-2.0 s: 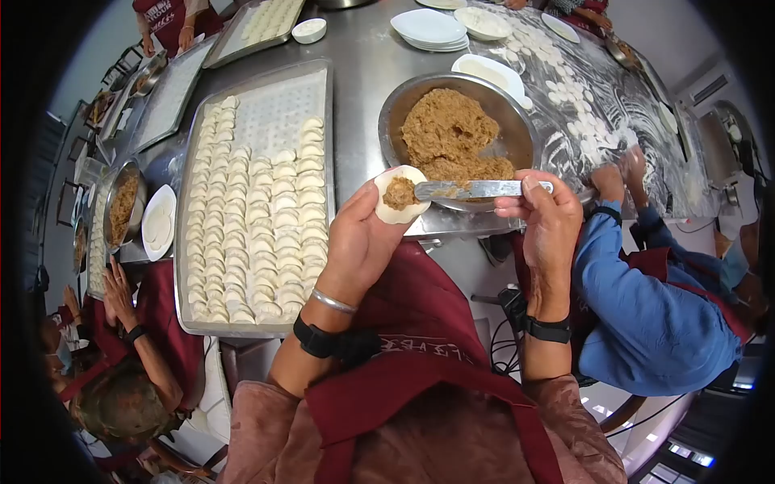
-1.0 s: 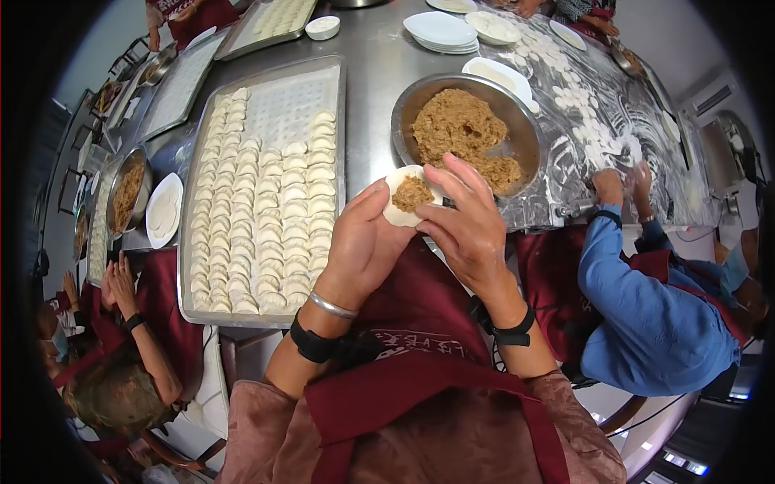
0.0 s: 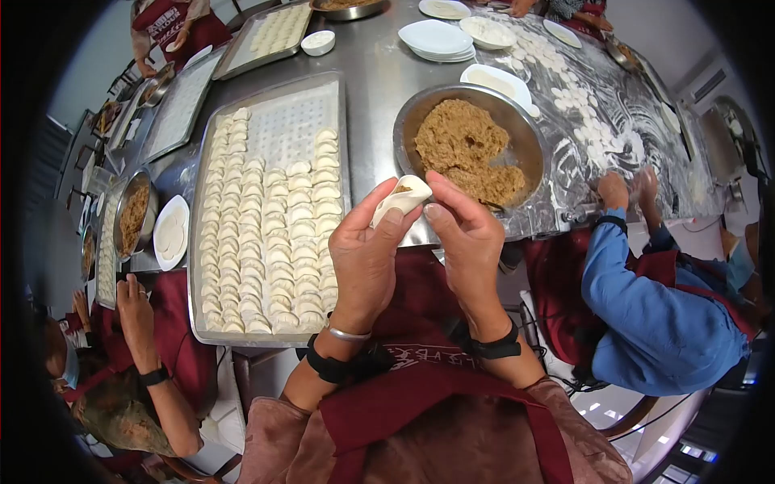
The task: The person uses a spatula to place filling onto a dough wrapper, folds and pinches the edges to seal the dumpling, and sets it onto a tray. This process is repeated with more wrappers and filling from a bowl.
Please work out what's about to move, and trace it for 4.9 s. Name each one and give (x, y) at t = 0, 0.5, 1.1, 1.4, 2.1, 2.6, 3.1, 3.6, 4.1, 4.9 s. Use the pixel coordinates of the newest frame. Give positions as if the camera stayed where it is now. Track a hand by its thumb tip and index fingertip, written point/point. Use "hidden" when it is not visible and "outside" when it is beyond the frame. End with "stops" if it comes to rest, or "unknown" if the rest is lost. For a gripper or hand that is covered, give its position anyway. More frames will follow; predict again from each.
dumpling wrapper with filling: (402, 200) (408, 205) (415, 215) (411, 220) (407, 230) (407, 235) (416, 221) (415, 228) (424, 238) (424, 246)
left hand: (398, 209)/(396, 181) (407, 215)/(403, 184) (410, 222)/(407, 190) (412, 224)/(410, 196) (415, 232)/(416, 203) (418, 238)/(418, 194) (422, 232)/(419, 192) (419, 238)/(417, 197) (429, 252)/(426, 198) (423, 260)/(421, 210)
right hand: (430, 207)/(435, 183) (428, 205)/(428, 190) (427, 215)/(425, 194) (424, 216)/(426, 209) (420, 230)/(419, 215) (420, 233)/(417, 212) (428, 223)/(433, 214) (415, 237)/(416, 212) (412, 251)/(411, 212) (406, 250)/(406, 222)

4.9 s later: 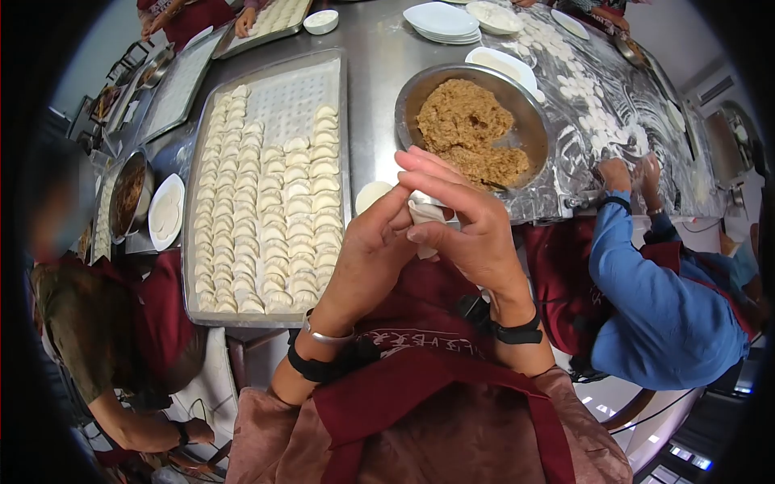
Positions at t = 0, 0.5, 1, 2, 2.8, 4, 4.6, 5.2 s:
dumpling wrapper with filling: (425, 220) (422, 214) (411, 214) (405, 208) (406, 224) (398, 236) (402, 247) (389, 216)
left hand: (423, 235)/(423, 183) (426, 232)/(424, 187) (418, 224)/(413, 184) (382, 201)/(413, 169) (370, 193)/(419, 188) (366, 207)/(416, 217) (362, 202)/(415, 203) (356, 198)/(394, 189)
right hand: (407, 223)/(407, 193) (397, 231)/(401, 209) (409, 216)/(402, 180) (414, 203)/(421, 181) (403, 225)/(400, 200) (396, 220)/(391, 207) (390, 234)/(388, 220) (378, 224)/(376, 185)

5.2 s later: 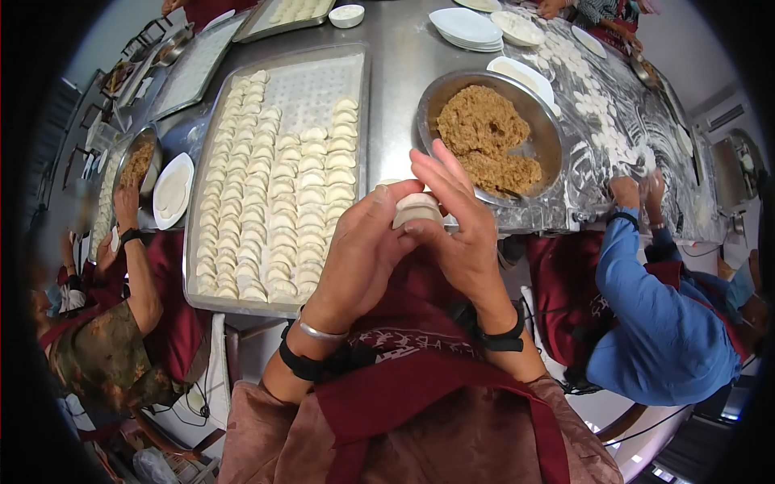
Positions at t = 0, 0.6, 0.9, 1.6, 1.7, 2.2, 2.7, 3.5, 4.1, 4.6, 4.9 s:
metal spatula: (511, 194) (511, 194) (511, 194) (511, 194) (511, 194) (511, 194) (511, 194) (511, 194) (511, 194) (521, 195) (527, 187)
dumpling wrapper with filling: (417, 211) (413, 217) (353, 218) (299, 108) (304, 107) (322, 116) stops
round dumpling wrapper: (387, 184) (387, 184) (387, 184) (387, 184) (387, 184) (387, 184) (387, 184) (418, 211) (426, 205) stops
left hand: (385, 190)/(420, 184) (396, 186)/(439, 191) (354, 213)/(367, 192) (300, 112)/(306, 104) (306, 111)/(312, 103) (322, 120)/(329, 114) (316, 125)/(326, 115) (357, 126)/(369, 120) (423, 179)/(443, 182) (452, 217)/(447, 189) (450, 213)/(445, 193)
right hand: (403, 218)/(404, 179) (397, 223)/(415, 186) (400, 236)/(413, 195) (448, 235)/(445, 229) (448, 234)/(445, 228) (446, 229)/(443, 222) (446, 228)/(446, 216) (420, 207)/(410, 204) (528, 213)/(543, 187) (525, 197)/(530, 186) (543, 186)/(544, 182)

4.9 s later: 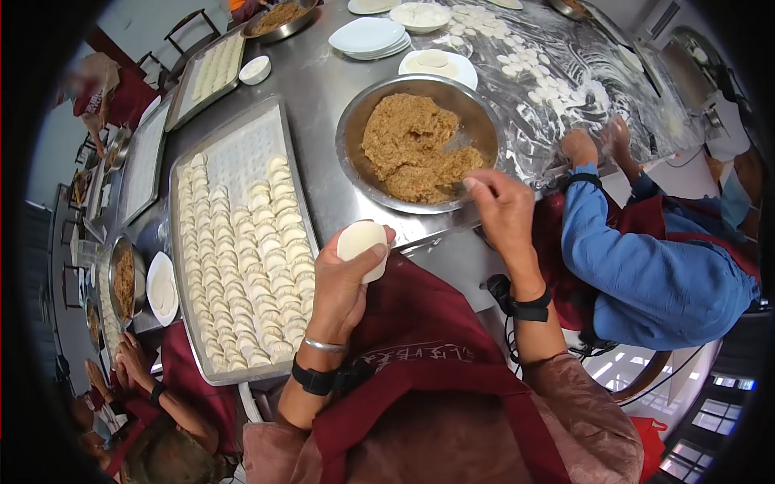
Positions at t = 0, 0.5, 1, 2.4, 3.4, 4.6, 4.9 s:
metal spatula: (460, 186) (454, 143) (459, 142) (416, 195) (440, 209) stops
round dumpling wrapper: (362, 249) (377, 253) (367, 244) (362, 203) (378, 215) (390, 238) (386, 231)
left hand: (384, 247)/(376, 226) (372, 243)/(389, 232) (358, 230)/(374, 221) (318, 190)/(360, 176) (340, 199)/(379, 185) (355, 214)/(396, 210) (359, 219)/(392, 212)
right hand: (473, 181)/(473, 176) (469, 132)/(468, 130) (485, 135)/(477, 135) (455, 181)/(442, 179) (495, 189)/(480, 187) (487, 200)/(475, 196) (499, 208)/(486, 200)

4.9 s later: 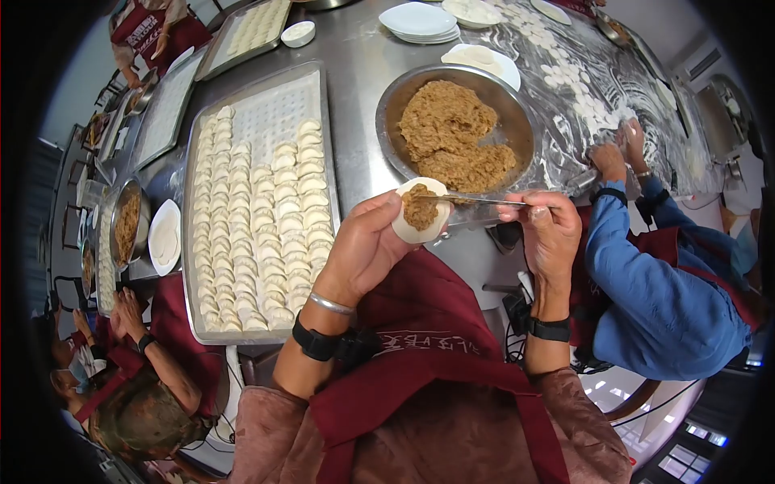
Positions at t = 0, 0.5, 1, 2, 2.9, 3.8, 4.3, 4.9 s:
metal spatula: (477, 200) (475, 203) (481, 205) (508, 176) (512, 183) stops
round dumpling wrapper: (420, 209) (419, 213) (426, 227) (414, 207) (408, 208) (402, 191) (404, 196) (404, 203)
left hand: (398, 192)/(429, 192) (402, 196)/(426, 185) (415, 199)/(441, 203) (379, 177)/(429, 185) (427, 217)/(435, 195) (399, 197)/(395, 167) (407, 203)/(406, 172) (411, 207)/(408, 176)
right hand: (537, 207)/(525, 197) (531, 191)/(518, 186) (527, 191)/(516, 186) (519, 178)/(519, 174) (425, 205)/(429, 194) (418, 200)/(422, 183) (426, 204)/(427, 182) (423, 204)/(427, 194)

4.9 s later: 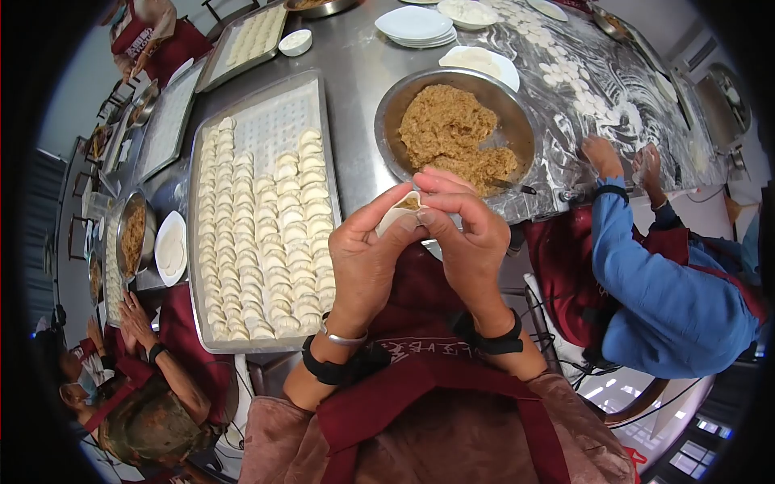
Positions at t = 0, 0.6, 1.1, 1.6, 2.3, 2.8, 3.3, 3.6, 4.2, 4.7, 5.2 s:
round dumpling wrapper: (403, 212) (409, 219) (406, 221) (402, 197) (408, 211) (408, 215) (406, 226) (413, 215) (415, 223) (409, 221) (403, 218)
left hand: (410, 215)/(406, 184) (412, 222)/(413, 191) (409, 227)/(414, 190) (410, 209)/(407, 180) (415, 219)/(411, 179) (419, 225)/(415, 186) (424, 235)/(422, 190) (421, 232)/(418, 186) (419, 237)/(417, 192) (425, 238)/(424, 202) (415, 231)/(413, 202)
right hand: (422, 212)/(425, 202) (418, 219)/(420, 199) (414, 228)/(416, 197) (418, 202)/(425, 193) (410, 222)/(413, 191) (407, 226)/(412, 208) (405, 234)/(409, 219) (402, 231)/(407, 212) (399, 233)/(398, 213) (393, 238)/(393, 216) (392, 226)/(392, 186)

